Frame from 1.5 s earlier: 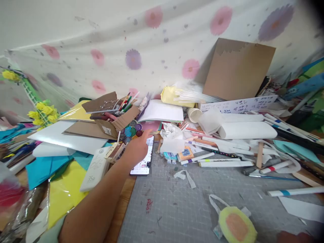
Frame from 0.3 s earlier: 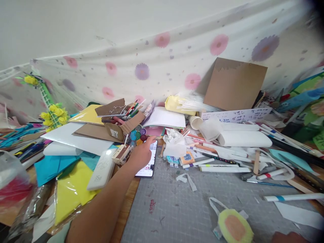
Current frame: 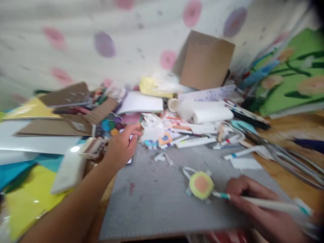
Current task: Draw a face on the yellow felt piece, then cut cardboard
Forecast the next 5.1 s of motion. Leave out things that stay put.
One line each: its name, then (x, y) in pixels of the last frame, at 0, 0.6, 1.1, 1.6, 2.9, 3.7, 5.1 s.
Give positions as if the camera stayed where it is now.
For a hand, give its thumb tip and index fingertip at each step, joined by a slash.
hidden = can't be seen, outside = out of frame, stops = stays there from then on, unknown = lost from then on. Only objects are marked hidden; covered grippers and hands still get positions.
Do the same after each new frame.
white marker with teal ends: (263, 204) (266, 222) (265, 221) (267, 221) (270, 206) (266, 204) (263, 207)
left hand: (138, 137)/(143, 128) (187, 177)/(194, 172) (184, 179)/(194, 177) (184, 174)/(195, 176) (188, 178)/(193, 166) (198, 172)/(192, 175) (197, 172)/(191, 175)
right hand: (231, 192)/(236, 202) (230, 205)/(239, 216) (230, 206)/(235, 215) (232, 204)/(236, 212) (235, 193)/(241, 202) (231, 192)/(240, 202) (231, 192)/(240, 204)

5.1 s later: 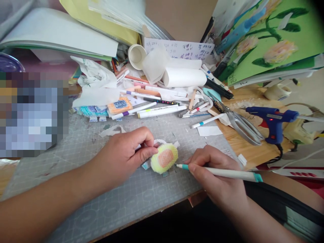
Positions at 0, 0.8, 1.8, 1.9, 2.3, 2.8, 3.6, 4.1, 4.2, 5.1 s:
yellow felt piece with peach center: (165, 158) (165, 158) (165, 159) (165, 159) (164, 160) (149, 177) (143, 188) stops
white marker with teal ends: (220, 172) (221, 172) (223, 171) (221, 172) (218, 176) (232, 176) (217, 196) (214, 198) (214, 196) (217, 194)
left hand: (156, 147)/(149, 151) (156, 148)/(150, 151) (156, 148)/(150, 151) (156, 148)/(150, 151) (156, 148)/(149, 152) (150, 156)/(143, 156) (142, 164)/(154, 175) stops
right hand: (191, 162)/(199, 173) (192, 163)/(199, 172) (192, 163)/(198, 174) (191, 165)/(198, 174) (190, 168)/(197, 178) (198, 166)/(206, 176) (181, 186)/(189, 201) (181, 189)/(192, 205) (181, 189)/(191, 205) (181, 187)/(193, 202)

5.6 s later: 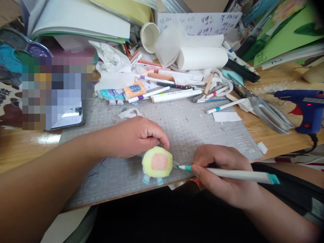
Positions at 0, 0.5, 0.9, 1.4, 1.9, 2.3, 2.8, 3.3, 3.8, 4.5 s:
yellow felt piece with peach center: (158, 162) (158, 163) (165, 148) (164, 148) (163, 144) stops
white marker with teal ends: (229, 173) (231, 169) (252, 160) (245, 153) (239, 136) (234, 137) (236, 139) (235, 138) (236, 135) (233, 133)
left hand: (157, 143)/(168, 153) (157, 143)/(168, 153) (160, 132)/(169, 136) (159, 132)/(163, 133) (159, 124)/(160, 128) (151, 118)/(154, 123) (156, 128)/(152, 137) (158, 134)/(156, 140) (155, 134)/(158, 139) (157, 132)/(161, 136)
right hand: (194, 164)/(204, 177) (194, 161)/(205, 172) (218, 151)/(224, 162) (217, 141)/(217, 149) (216, 127)/(216, 138) (214, 129)/(210, 138) (216, 130)/(213, 138) (214, 130)/(212, 138) (213, 128)/(214, 136) (214, 125)/(211, 136)

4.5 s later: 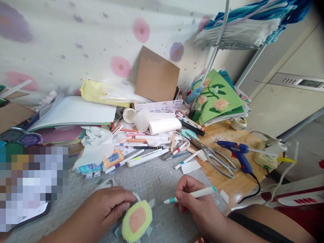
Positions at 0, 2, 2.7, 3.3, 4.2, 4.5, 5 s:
yellow felt piece with peach center: (137, 220) (142, 225) (145, 221) stops
white marker with teal ends: (191, 196) hidden (171, 219) (171, 219) (171, 216) (171, 218) (174, 212)
left hand: (133, 204)/(139, 206) outside/(136, 214) (138, 239)/(140, 212) (137, 238)/(137, 217) stops

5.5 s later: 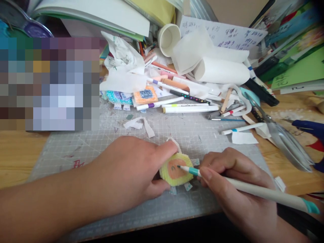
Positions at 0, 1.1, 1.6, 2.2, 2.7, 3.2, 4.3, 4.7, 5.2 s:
white marker with teal ends: (248, 188) (249, 184) (252, 186) (249, 187) (253, 186) (248, 189) (251, 196) (247, 195) (250, 189)
right hand: (202, 170)/(213, 181) (204, 166)/(214, 179) (208, 165)/(218, 180) (204, 167)/(214, 182) (208, 167)/(219, 183) (202, 171)/(214, 184) (202, 175)/(215, 191) (198, 174)/(211, 189) (204, 169)/(218, 187)

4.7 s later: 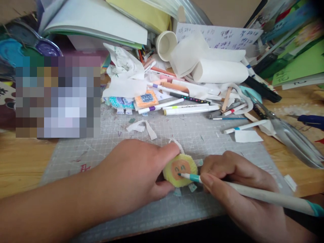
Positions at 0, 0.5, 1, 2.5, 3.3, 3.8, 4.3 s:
white marker with teal ends: (252, 193) (255, 187) (256, 182) (259, 193) (244, 188) (243, 193) (244, 187)
right hand: (201, 174)/(215, 188) (208, 169)/(222, 187) (211, 165)/(224, 180) (209, 169)/(221, 183) (199, 172)/(210, 182) (198, 175)/(210, 188) (201, 171)/(213, 182)

